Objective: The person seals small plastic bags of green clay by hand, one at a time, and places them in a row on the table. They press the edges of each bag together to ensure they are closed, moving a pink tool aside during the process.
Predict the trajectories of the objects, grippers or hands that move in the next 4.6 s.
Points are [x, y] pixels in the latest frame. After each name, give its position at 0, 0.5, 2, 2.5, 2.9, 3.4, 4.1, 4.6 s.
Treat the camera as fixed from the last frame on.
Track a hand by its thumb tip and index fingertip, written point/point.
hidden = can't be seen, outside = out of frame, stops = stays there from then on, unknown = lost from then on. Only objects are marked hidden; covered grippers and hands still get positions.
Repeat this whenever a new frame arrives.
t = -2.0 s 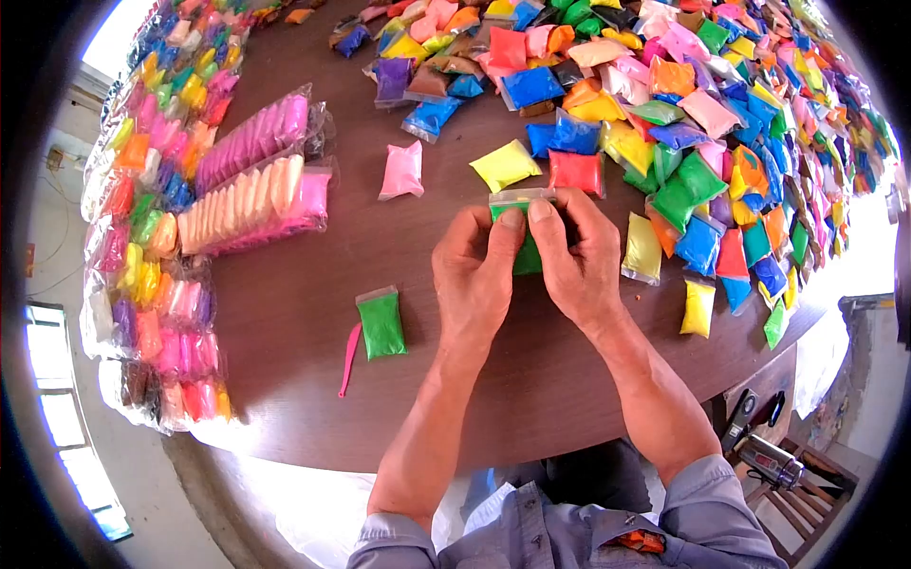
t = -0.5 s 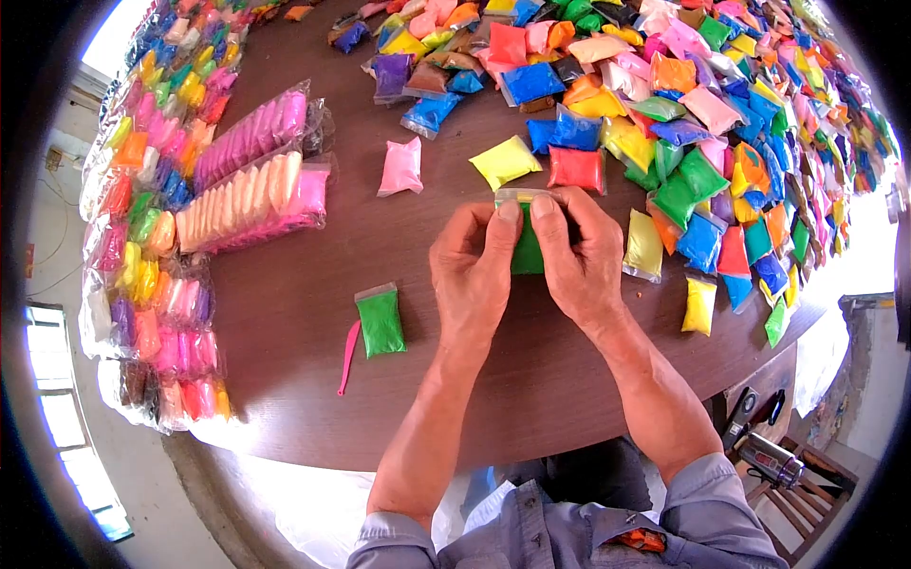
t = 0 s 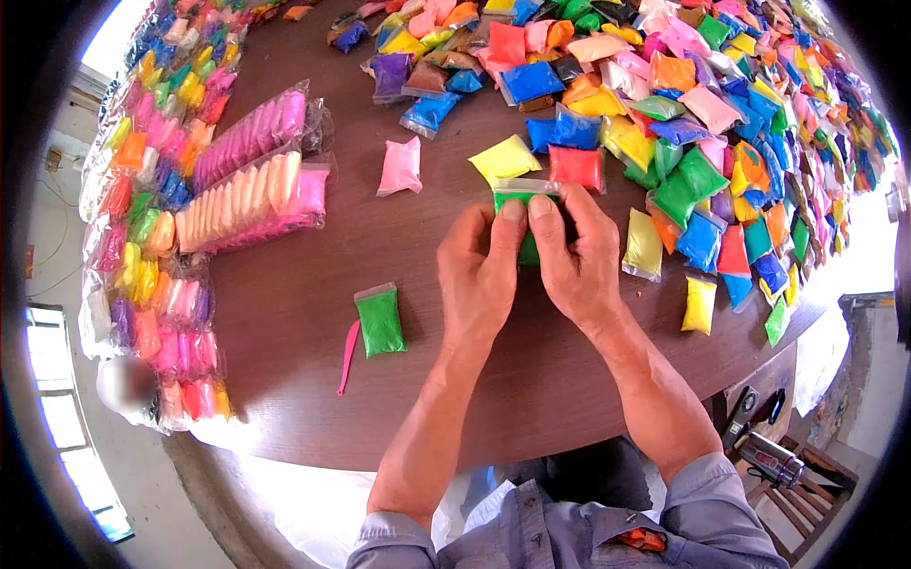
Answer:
small bag of green clay: [527, 223] [530, 213] [552, 194] [545, 197] [541, 202] [539, 214] [533, 222] [529, 228]
left hand: [514, 208]/[516, 219] [517, 208]/[518, 216] [526, 211]/[527, 219] [540, 218]/[537, 225] [541, 222]/[538, 223] [526, 208]/[532, 215] [521, 212]/[522, 215] [514, 210]/[515, 211]
right hand: [536, 204]/[541, 211] [537, 198]/[553, 223] [570, 184]/[557, 188] [566, 182]/[553, 189] [557, 190]/[555, 206] [553, 194]/[557, 208] [545, 198]/[546, 210] [540, 206]/[544, 214]

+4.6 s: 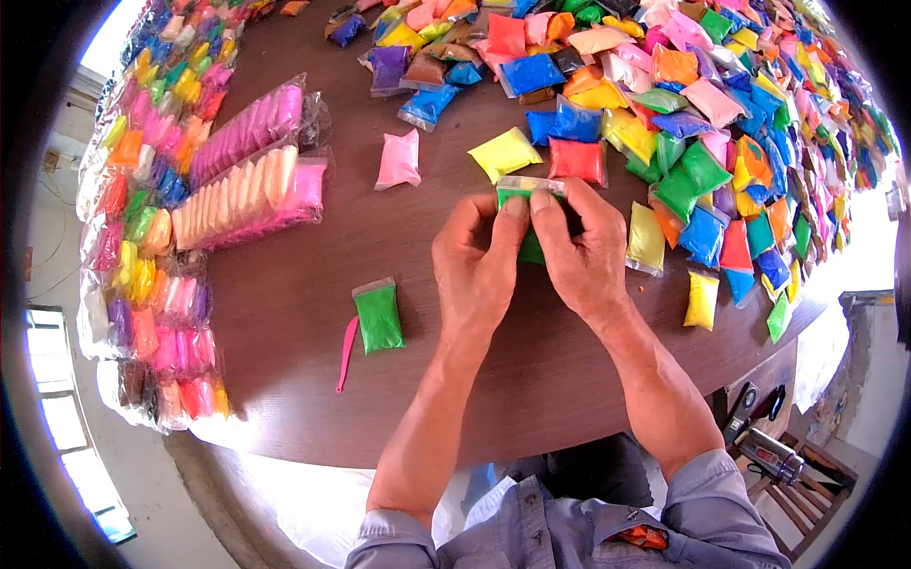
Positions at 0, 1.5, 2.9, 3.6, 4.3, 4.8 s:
small bag of green clay: [530, 222] [523, 233] [524, 223] [527, 222] [531, 210] [528, 196]
left hand: [515, 203]/[516, 205] [505, 196]/[512, 203] [515, 206]/[520, 205] [498, 201]/[510, 228] [520, 207]/[526, 222] [523, 212]/[527, 222]
right hand: [541, 199]/[545, 208] [539, 201]/[538, 199] [551, 190]/[553, 201] [553, 191]/[562, 199] [559, 184]/[570, 209] [555, 189]/[556, 203]

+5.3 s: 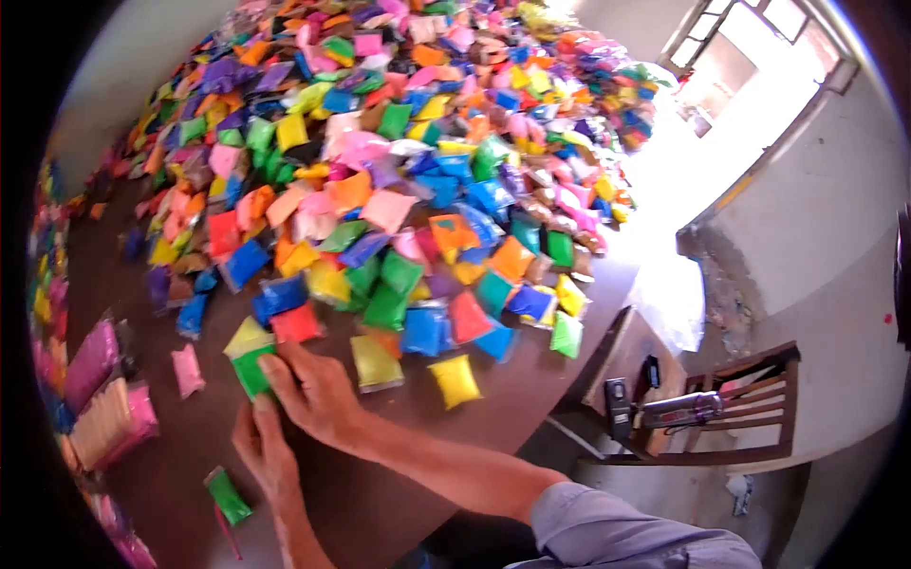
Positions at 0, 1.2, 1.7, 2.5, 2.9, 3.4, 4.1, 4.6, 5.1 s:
small bag of green clay: [258, 374] [258, 377] [255, 428] outside outside outside outside stops
left hand: [258, 398]/[271, 397] [263, 391]/[270, 411] [245, 432]/[259, 433] outside outside outside outside outside outside
right hand: [268, 360]/[280, 366] [270, 367]/[277, 369] [266, 417]/[270, 413] outside outside outside outside/[441, 567] outside outside

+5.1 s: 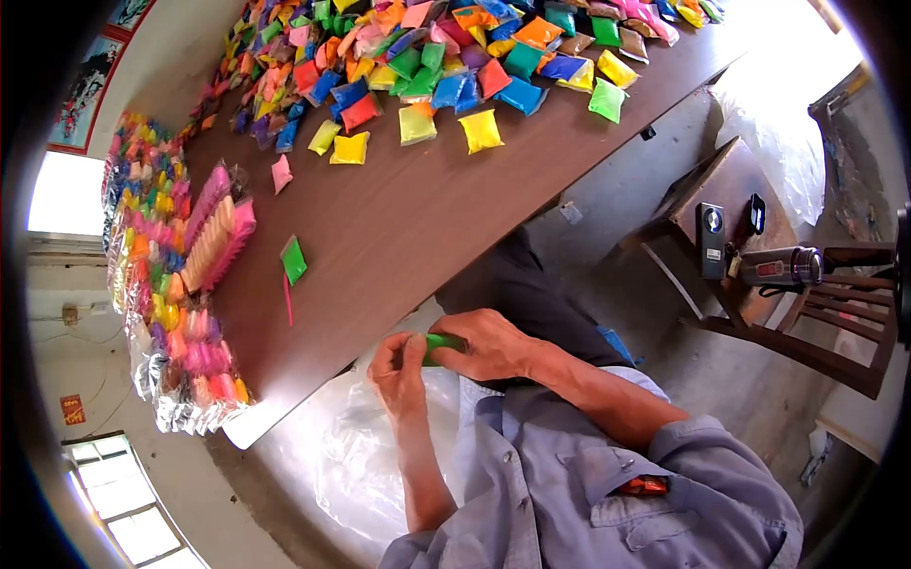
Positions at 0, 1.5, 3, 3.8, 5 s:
small bag of green clay: [441, 346] [426, 326] [425, 317] [430, 308] [476, 254]
left hand: [419, 337]/[415, 336] [423, 325]/[411, 327] [425, 327]/[411, 317] [416, 317]/[409, 313] [276, 320]/[274, 323]
right hand: [442, 353]/[440, 341] [444, 334]/[436, 321] [442, 322]/[436, 311] [445, 314]/[441, 304] [490, 266]/[496, 255]

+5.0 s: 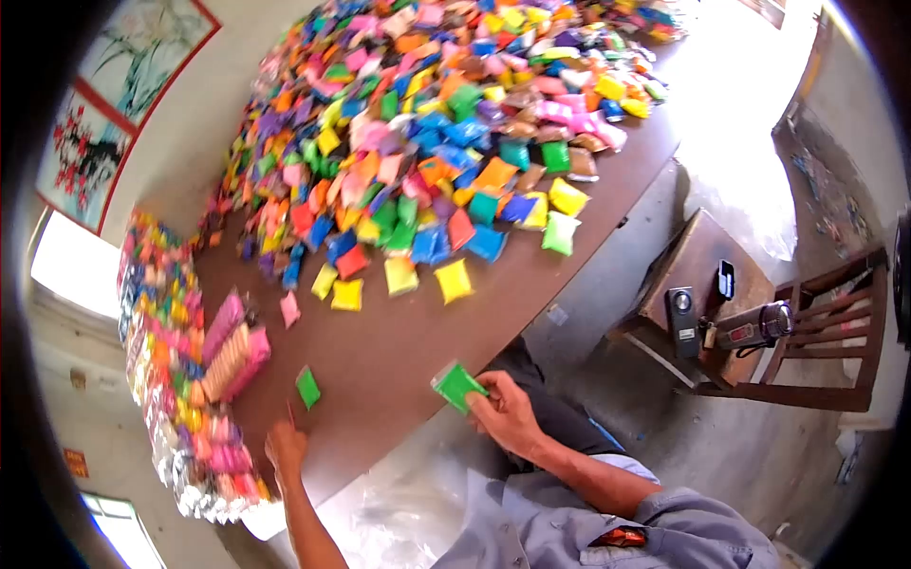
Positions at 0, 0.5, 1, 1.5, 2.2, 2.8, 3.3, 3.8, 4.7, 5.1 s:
small bag of green clay: [458, 387] [477, 359] [474, 364] [468, 367] [460, 374] [457, 375] [461, 383] [451, 382] [459, 367] [461, 368]
pink plastic clay tool: [292, 417] [390, 369] [441, 341] [418, 355] [418, 383] [423, 376] [419, 376] [416, 377] [418, 370] [429, 364]
left hand: [295, 434]/[292, 435] [388, 391]/[386, 383] [440, 350]/[436, 351] [420, 364]/[419, 366] [424, 390]/[422, 393] [420, 387]/[419, 389] [438, 375]/[437, 376] [414, 387]/[411, 388] [423, 379]/[420, 380] [436, 372]/[435, 375]
right hand: [470, 396]/[475, 385] [492, 370]/[500, 354] [488, 374]/[486, 360] [480, 379]/[480, 364] [470, 392]/[471, 366] [465, 400]/[467, 370] [465, 405]/[466, 376] [463, 413]/[458, 377] [469, 382]/[482, 364] [473, 381]/[480, 364]

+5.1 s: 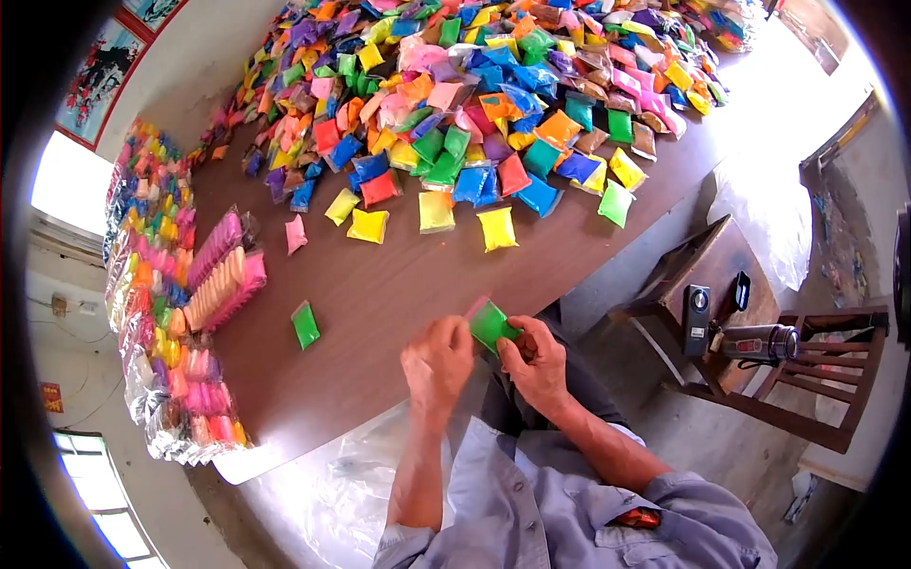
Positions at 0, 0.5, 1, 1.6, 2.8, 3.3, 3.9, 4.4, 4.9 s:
small bag of green clay: [491, 326] [489, 325] [490, 325] [491, 325] [490, 325] [490, 324] [490, 325] [489, 327] [472, 341]
pink plastic clay tool: [467, 319] [447, 317] [441, 324] [485, 324] [471, 343] [462, 341] [460, 317] [454, 313] [459, 333]
left hand: [464, 328]/[463, 330] [444, 326]/[443, 329] [435, 335]/[432, 338] [474, 334]/[473, 339] [460, 351]/[456, 351] [460, 350]/[456, 351] [450, 324]/[447, 323] [447, 324]/[444, 327] [452, 343]/[447, 340]
right hand: [502, 343]/[511, 325] [503, 342]/[512, 324] [500, 343]/[510, 327] [502, 344]/[510, 326] [499, 344]/[510, 327] [500, 344]/[509, 327] [498, 344]/[509, 325] [498, 343]/[511, 328] [498, 356]/[493, 341]

